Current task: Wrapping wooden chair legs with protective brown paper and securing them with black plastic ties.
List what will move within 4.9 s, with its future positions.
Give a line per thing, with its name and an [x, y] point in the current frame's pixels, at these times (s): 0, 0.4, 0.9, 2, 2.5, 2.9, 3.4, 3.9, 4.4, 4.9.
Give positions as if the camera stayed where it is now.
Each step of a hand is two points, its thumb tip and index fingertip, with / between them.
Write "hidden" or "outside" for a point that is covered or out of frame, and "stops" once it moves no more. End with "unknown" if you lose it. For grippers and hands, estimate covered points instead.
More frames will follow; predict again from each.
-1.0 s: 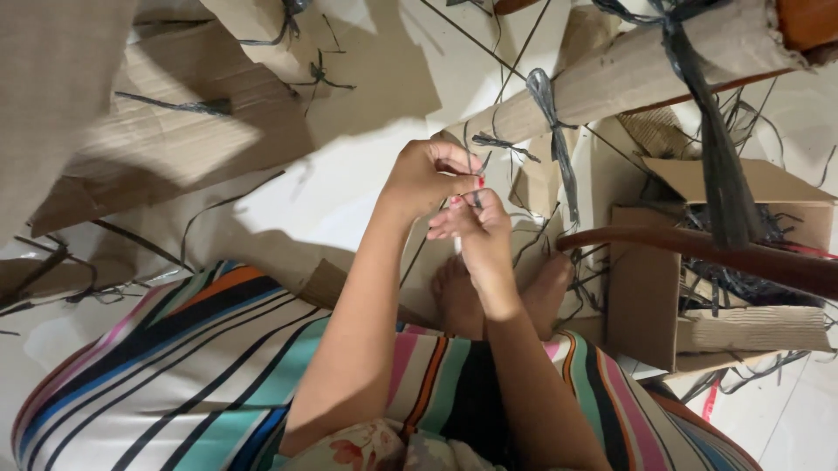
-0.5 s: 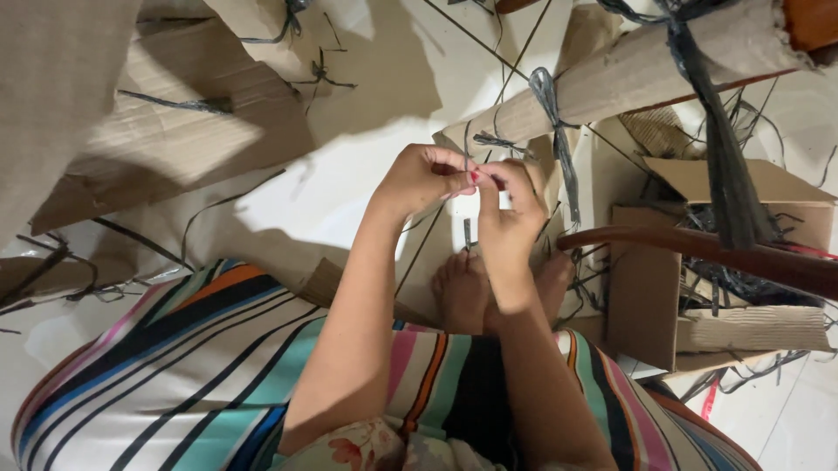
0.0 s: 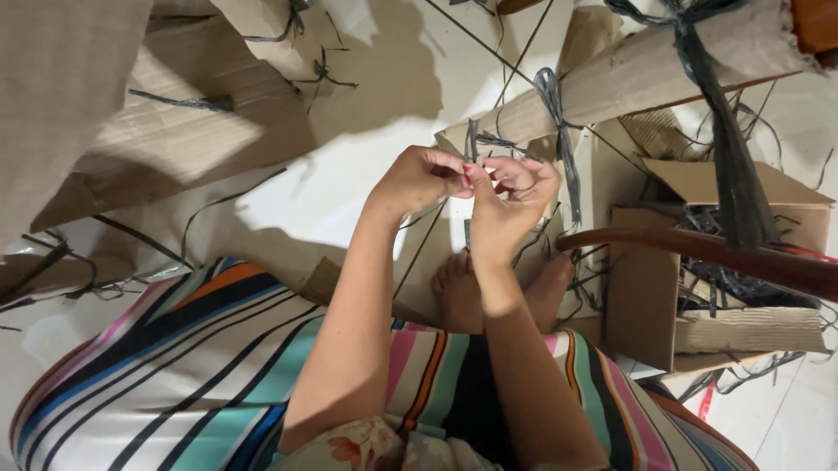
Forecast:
left hand: [468, 189]/[470, 175] [468, 191]/[466, 181] [448, 157]/[453, 145] [429, 119]/[420, 108] [458, 140]/[461, 144] [467, 138]/[472, 139] [473, 138]/[474, 135] [480, 153]/[472, 140] [478, 157]/[473, 142] [472, 160]/[469, 147]
right hand: [470, 159]/[527, 159] [473, 166]/[476, 158] [473, 185]/[473, 182] [495, 157]/[499, 178] [484, 160]/[499, 190] [498, 157]/[507, 183] [498, 172]/[508, 197] [441, 195]/[440, 213] [483, 181]/[502, 167] [468, 160]/[481, 157]

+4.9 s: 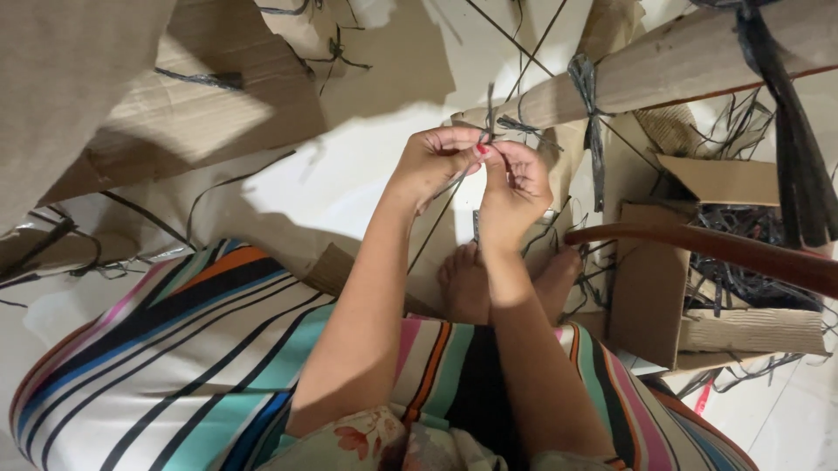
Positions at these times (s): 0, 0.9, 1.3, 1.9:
right hand: [482, 148]/[495, 146] [484, 145]/[496, 134] [478, 145]/[496, 138] [496, 152]/[479, 155]

